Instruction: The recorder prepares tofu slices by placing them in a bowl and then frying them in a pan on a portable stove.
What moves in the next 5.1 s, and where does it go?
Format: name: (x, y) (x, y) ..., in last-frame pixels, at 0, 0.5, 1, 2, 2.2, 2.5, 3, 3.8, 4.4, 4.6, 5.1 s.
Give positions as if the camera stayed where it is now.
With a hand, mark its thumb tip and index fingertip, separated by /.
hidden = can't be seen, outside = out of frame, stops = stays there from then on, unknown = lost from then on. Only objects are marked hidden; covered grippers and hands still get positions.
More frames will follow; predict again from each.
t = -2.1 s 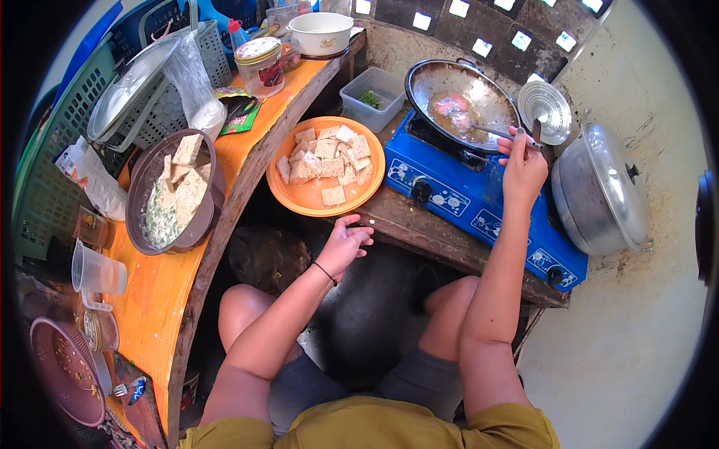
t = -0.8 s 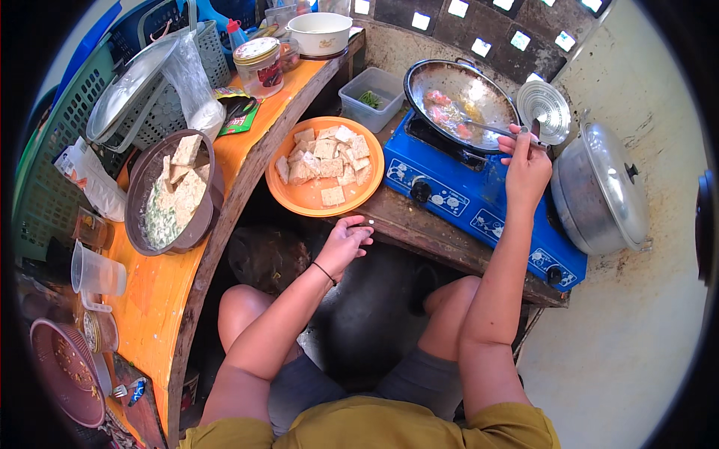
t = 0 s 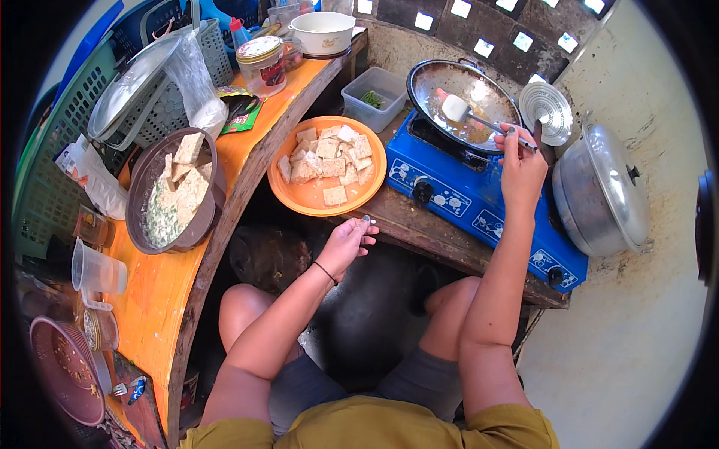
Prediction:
metal spatula: (485, 122) (506, 126) (492, 127) (492, 120) (516, 125) (499, 131) (490, 126) (506, 118) (492, 129) (492, 123) (516, 124)
pink sausage pieces: (454, 108) (462, 109) (454, 117) (458, 116) (461, 113) (465, 115) (448, 112) (456, 115) (453, 117) (446, 118) (476, 124)
right hand: (514, 130)/(505, 126) (521, 136)/(516, 132) (525, 130)/(513, 128) (512, 131)/(507, 126) (520, 134)/(517, 126) (521, 137)/(514, 134) (522, 130)/(510, 128) (518, 132)/(515, 129) (525, 131)/(512, 129) (526, 130)/(513, 126) (529, 134)/(523, 127)

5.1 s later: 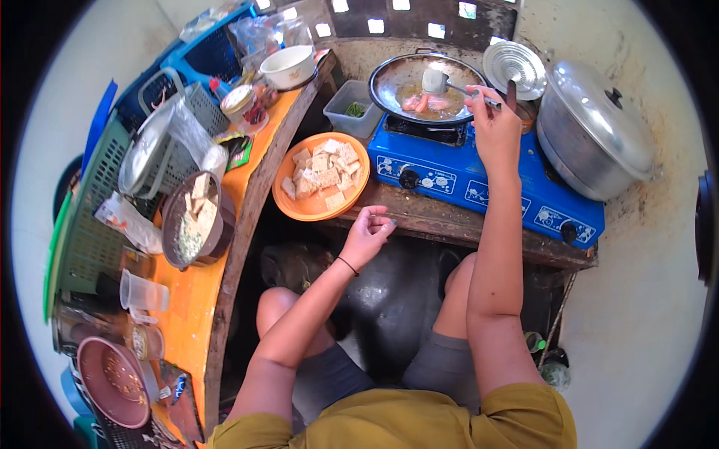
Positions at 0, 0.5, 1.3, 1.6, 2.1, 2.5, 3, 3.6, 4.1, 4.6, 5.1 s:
metal spatula: (462, 90) (475, 94) (457, 105) (448, 101) (474, 99) (447, 104) (439, 99) (472, 95) (453, 105) (441, 101) (467, 92)
pink sausage pieces: (425, 103) (429, 98) (419, 94) (406, 95) (420, 94) (407, 94) (428, 94) (430, 95) (418, 95) (426, 91) (415, 95)
left hand: (393, 223)/(385, 211) (415, 184)/(395, 169) (417, 184)/(397, 177) stops
right hand: (476, 94)/(472, 90) (487, 105)/(484, 97) (476, 101)/(470, 101) (468, 101)/(462, 101) (482, 106)/(480, 99) (463, 101)/(458, 101) (462, 99)/(455, 98) (482, 104)/(482, 97) (475, 101)/(467, 103) (464, 100)/(457, 100) (480, 104)/(478, 97)

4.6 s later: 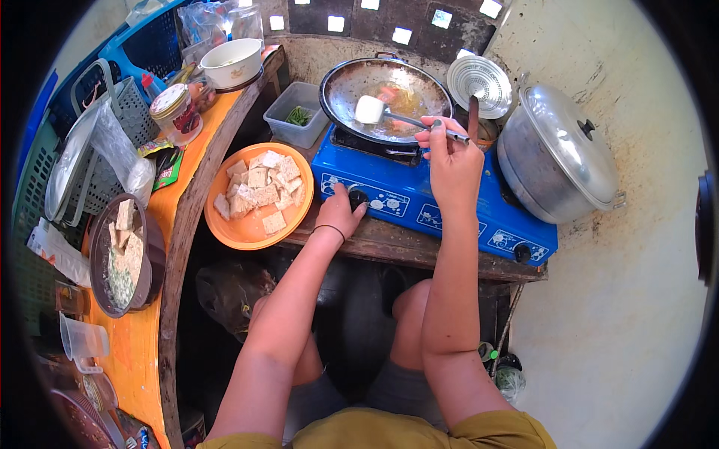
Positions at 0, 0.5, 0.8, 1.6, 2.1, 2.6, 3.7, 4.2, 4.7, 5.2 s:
metal spatula: (409, 120) (436, 111) (427, 124) (410, 119) (441, 113) (422, 124) (431, 107) (425, 125) (418, 114) (416, 111)
pink sausage pieces: (392, 107) (376, 109) (382, 107) (388, 111) (390, 113) (384, 118) (384, 115) (377, 116) stops
right hand: (437, 123)/(427, 120) (450, 126)/(447, 118) (449, 126)/(441, 122) (428, 128)/(422, 122) (449, 127)/(446, 119) (445, 124)/(437, 123) (448, 125)/(440, 117) (450, 124)/(440, 123) (450, 120)/(436, 117) (453, 121)/(436, 116)

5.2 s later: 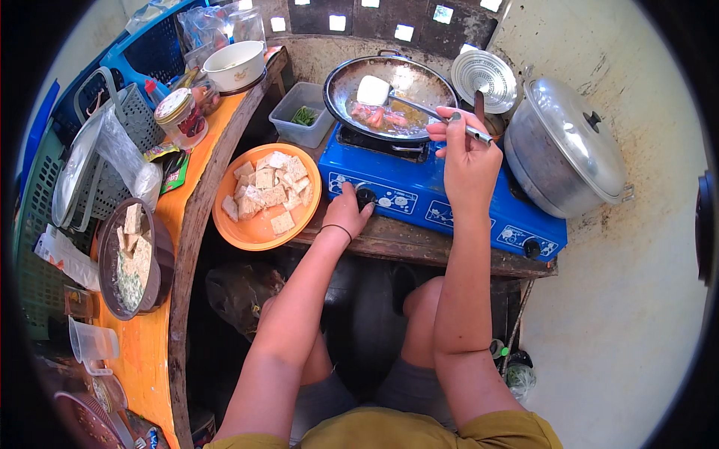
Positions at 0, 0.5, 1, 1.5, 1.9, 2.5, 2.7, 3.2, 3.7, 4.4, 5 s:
metal spatula: (420, 108) (423, 115) (450, 122) (421, 120) (440, 103) (419, 119) (416, 114) (414, 108) (414, 112) (420, 115) (439, 108)
pink sausage pieces: (379, 116) (379, 102) (393, 107) (381, 109) (385, 113) (372, 109) (365, 110) (367, 116) (373, 114) (387, 116) (421, 124)
right hand: (457, 116)/(441, 112) (445, 124)/(440, 120) (456, 125)/(455, 119) (446, 119)/(436, 118) (452, 120)/(449, 111) (442, 119)/(436, 117) (442, 117)/(434, 113) (445, 116)/(435, 110) (440, 119)/(430, 118) (435, 119)/(430, 120) (441, 122)/(440, 118)

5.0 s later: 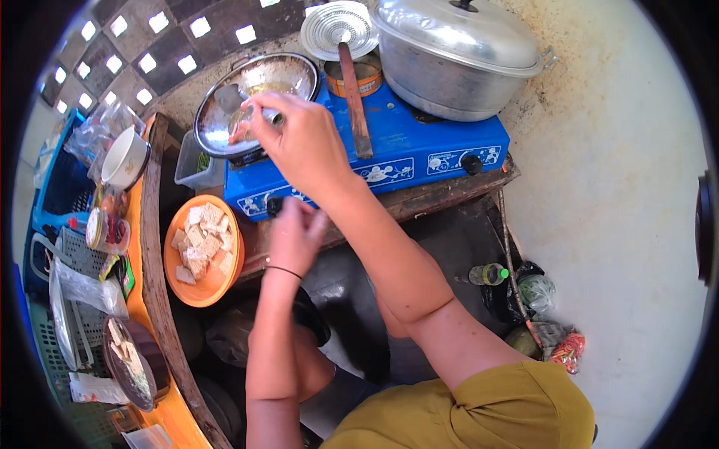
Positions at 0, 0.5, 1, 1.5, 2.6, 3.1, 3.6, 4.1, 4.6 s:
metal spatula: (247, 103) (265, 78) (268, 70) (276, 68) (255, 111) (228, 113) (257, 110) (282, 96) (254, 111)
pink sausage pieces: (239, 130) (273, 105) (310, 82) hidden (224, 128) (204, 151) (219, 137) (239, 125) (217, 143)
left hand: (326, 216)/(310, 212) (469, 166)/(464, 182) (463, 159)/(468, 171) (463, 162)/(468, 178) (320, 245)/(314, 230) (310, 246)/(302, 234) (322, 244)/(314, 232) (333, 242)/(324, 229) (330, 245)/(322, 235)
right hand: (254, 115)/(257, 110) (256, 120)/(256, 104) (253, 123)/(260, 107) (275, 94)/(274, 82) (266, 98)/(270, 101) (256, 92)/(253, 93) (279, 101)/(277, 102) (299, 87)/(298, 85) (279, 89)/(278, 94)

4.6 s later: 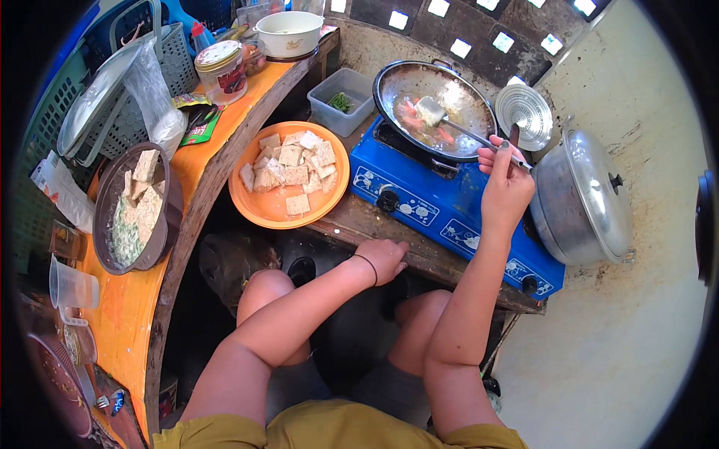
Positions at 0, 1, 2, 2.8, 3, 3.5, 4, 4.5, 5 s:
metal spatula: (470, 134) (489, 137) (492, 135) (468, 127) (467, 130) (476, 130) (477, 146) (467, 129) (462, 132)
pink sausage pieces: (419, 120) (431, 117) (435, 115) (421, 127) (426, 128) (438, 130) (422, 121) (415, 125) (410, 126)
right hand: (506, 144)/(494, 141) (508, 150)/(502, 141) (511, 150)/(506, 142) (518, 145)/(503, 136) (518, 148)/(503, 138) (501, 145)/(493, 138) (513, 148)/(498, 146) (523, 147)/(505, 138) (511, 145)/(495, 139)

